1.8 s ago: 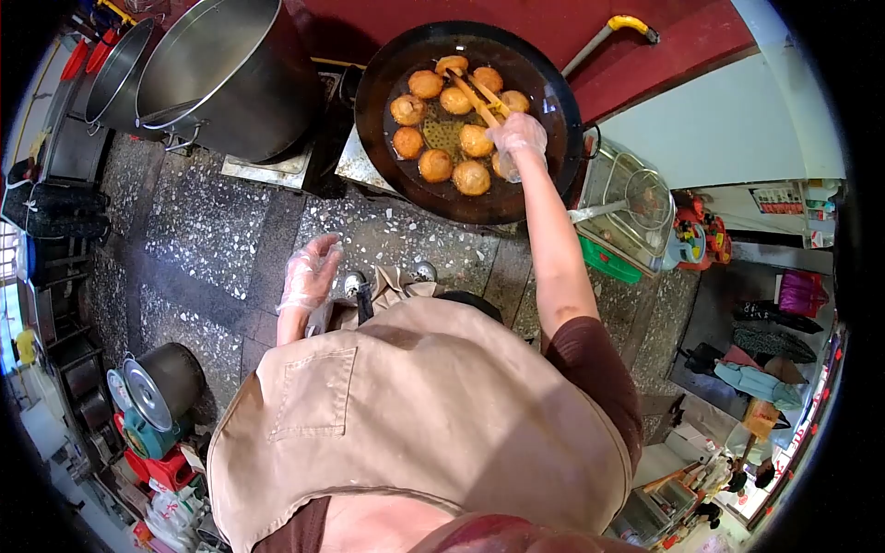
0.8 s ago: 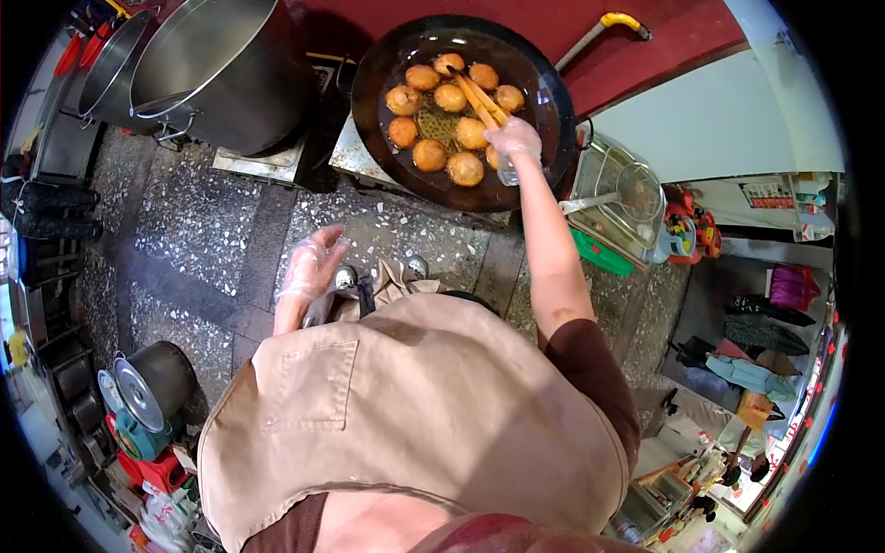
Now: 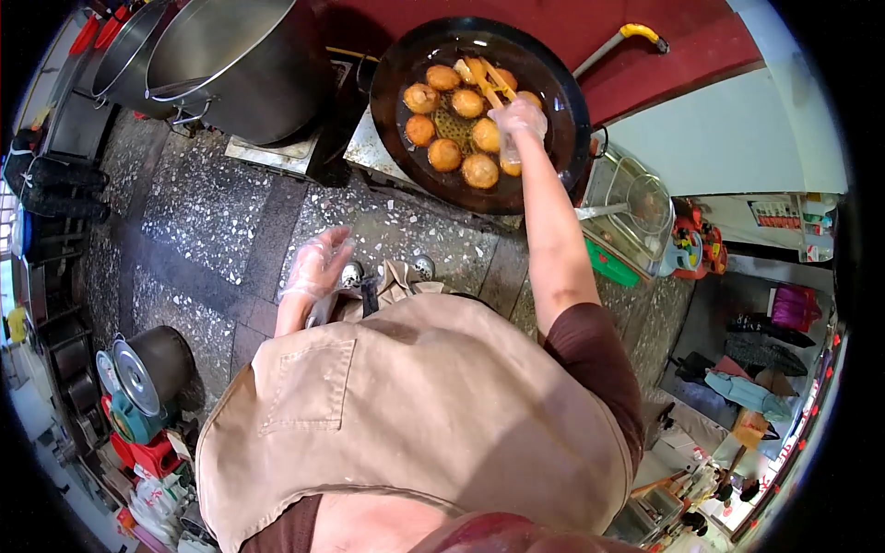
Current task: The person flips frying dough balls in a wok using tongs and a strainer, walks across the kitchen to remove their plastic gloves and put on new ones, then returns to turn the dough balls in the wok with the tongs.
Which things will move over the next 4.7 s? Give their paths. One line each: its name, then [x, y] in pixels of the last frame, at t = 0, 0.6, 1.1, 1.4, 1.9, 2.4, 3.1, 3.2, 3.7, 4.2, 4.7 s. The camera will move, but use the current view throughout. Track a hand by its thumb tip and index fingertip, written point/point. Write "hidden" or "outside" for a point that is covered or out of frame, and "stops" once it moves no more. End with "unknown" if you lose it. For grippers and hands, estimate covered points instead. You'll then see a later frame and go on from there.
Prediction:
wooden tongs: [496, 91] [547, 164] [555, 206] [545, 215] [542, 223] [509, 203] [500, 219] [502, 220] [508, 233] [516, 218] [494, 197]
left hand: [349, 248]/[343, 232] [363, 247]/[360, 231] [377, 253]/[376, 235] [378, 254]/[378, 236] [372, 254]/[372, 237] [368, 253]/[368, 237] [369, 257]/[366, 239] stops
right hand: [493, 113]/[514, 110] [541, 201]/[553, 201] [543, 248]/[552, 241] [537, 259]/[554, 255] [537, 262]/[563, 260] [520, 233]/[540, 233] [529, 245]/[541, 220] [527, 250]/[545, 221] [509, 276]/[548, 252] [506, 264]/[556, 243] [498, 231]/[535, 202]

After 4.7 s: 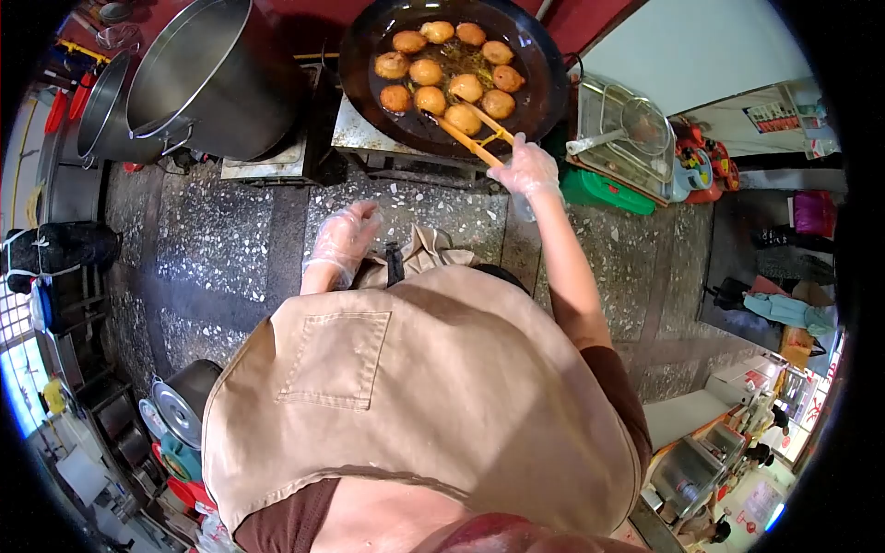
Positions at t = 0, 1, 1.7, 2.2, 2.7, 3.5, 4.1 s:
wooden tongs: [483, 140] [468, 135] [463, 131] [467, 140] [479, 147] stops
golden fried dough ball: [430, 100] [422, 108] [425, 114] [430, 114] [435, 119] [431, 112] [432, 111]
right hand: [496, 172]/[525, 136] [484, 161]/[502, 128] [485, 160]/[500, 130] [489, 174]/[505, 144] [495, 180]/[513, 155] stops

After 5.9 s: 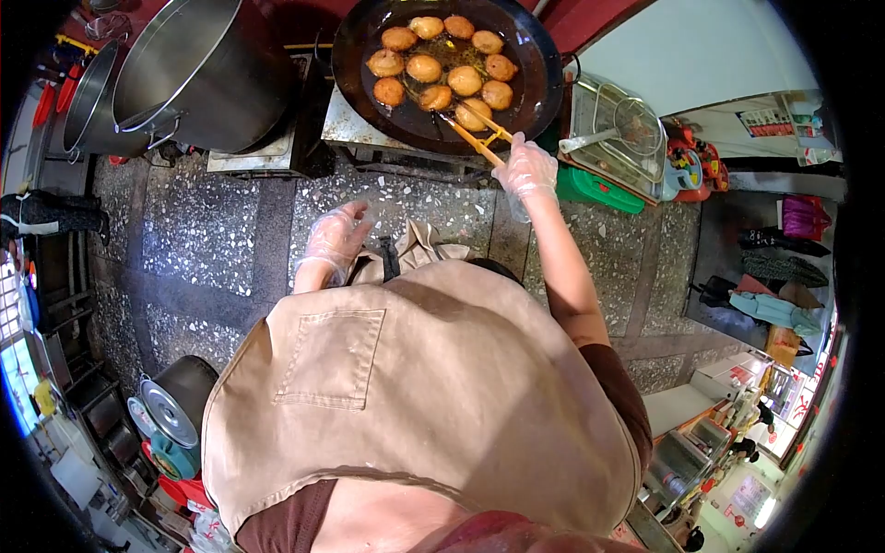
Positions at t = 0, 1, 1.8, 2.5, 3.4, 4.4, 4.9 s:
right hand: [500, 170]/[520, 147] [497, 171]/[517, 145] [496, 171]/[516, 146] [496, 172]/[514, 146] [501, 166]/[532, 141] [502, 155]/[530, 130] [499, 151]/[529, 120]

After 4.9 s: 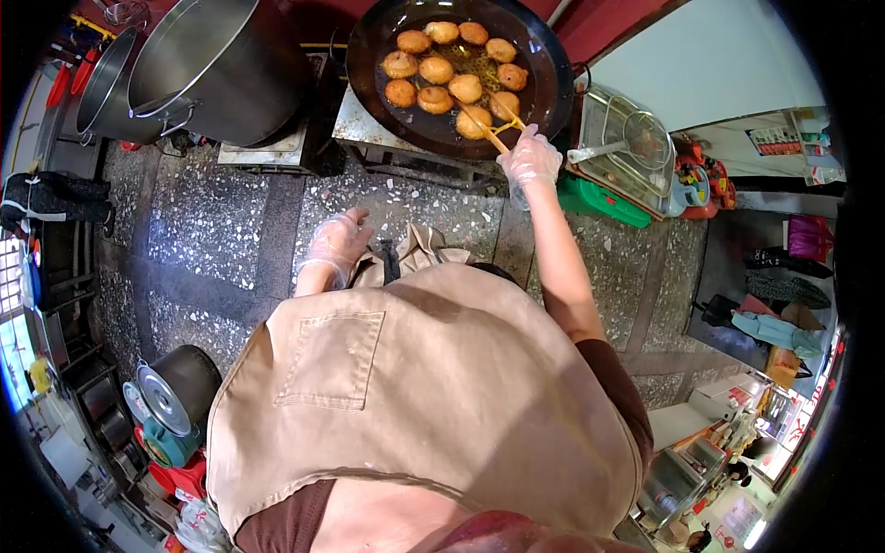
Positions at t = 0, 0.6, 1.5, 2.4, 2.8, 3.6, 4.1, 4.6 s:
wooden tongs: [498, 130] [497, 127] [498, 119] [504, 124] [506, 131] [526, 124] [504, 114] [503, 121]
golden fried dough ball: [465, 88] [465, 88] [460, 79] [478, 74] [478, 74] [478, 74] [479, 77] [468, 85]
right hand: [507, 157]/[537, 129] [507, 157]/[537, 127] [505, 144]/[534, 127] [522, 112]/[493, 146] [531, 125]/[492, 157] [521, 144]/[515, 151] [502, 143]/[521, 144] [514, 158]/[542, 132]

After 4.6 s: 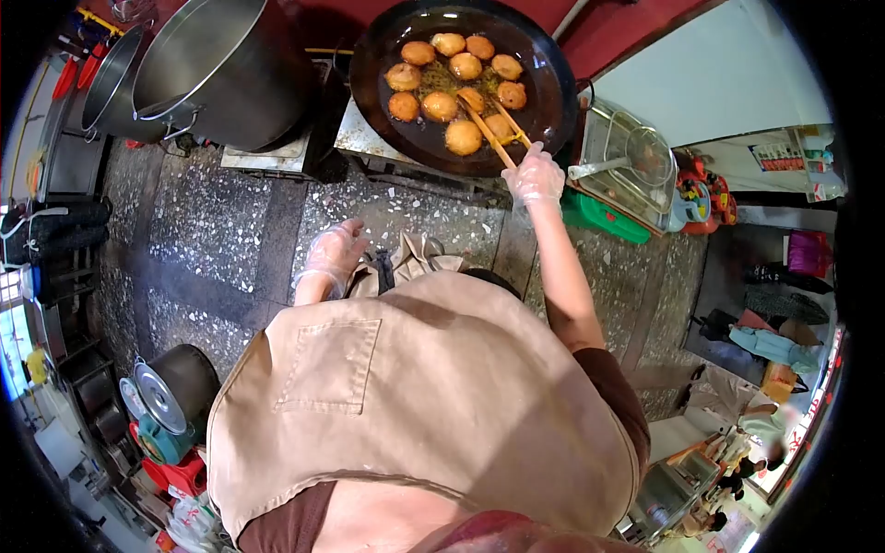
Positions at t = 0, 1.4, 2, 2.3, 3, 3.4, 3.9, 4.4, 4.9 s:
wooden tongs: [503, 137] [508, 150] [489, 127] [484, 117] [500, 124] [500, 136] [520, 146] [519, 146] [516, 138]
golden fried dough ball: [470, 100] [462, 112] [459, 88] [460, 83] [471, 93] [473, 102] [481, 114] [482, 105] [476, 95]
right hand: [513, 174]/[542, 148] [516, 187]/[532, 181] [493, 164]/[515, 161] [483, 151]/[512, 142] [519, 150]/[533, 126] [518, 171]/[540, 148] [539, 180]/[556, 165] [540, 172]/[553, 162] [533, 168]/[550, 155]

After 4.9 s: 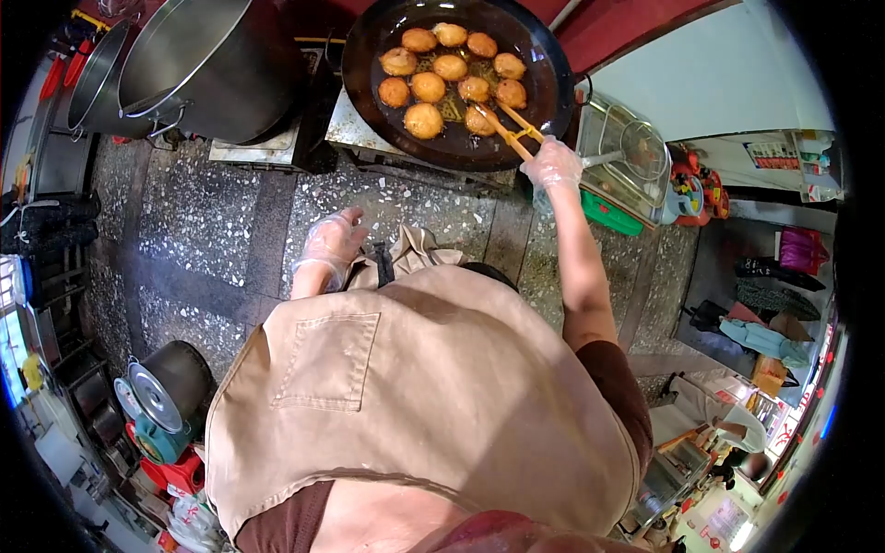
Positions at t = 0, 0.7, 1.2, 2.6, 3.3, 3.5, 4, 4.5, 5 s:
wooden tongs: [513, 133] [502, 122] [500, 123] [483, 120] [488, 134] [487, 139] [495, 165] [501, 171] [510, 159]
golden fried dough ball: [473, 88] [461, 79] [455, 78] [444, 95] [462, 114] [462, 115] [469, 136] stops
left hand: [362, 231]/[357, 211] [363, 228]/[356, 212] [361, 230]/[357, 211] [369, 225]/[363, 206] [365, 225]/[360, 206] [364, 224]/[360, 205] [369, 223]/[363, 203] [380, 222]/[377, 205] [428, 221]/[423, 204]
right hand: [530, 163]/[547, 150] [519, 153]/[538, 139] [522, 148]/[535, 127] [493, 162]/[514, 147] [507, 161]/[519, 148] [507, 174]/[523, 159] [510, 201]/[534, 186] [522, 205]/[539, 189] [543, 182]/[547, 166]

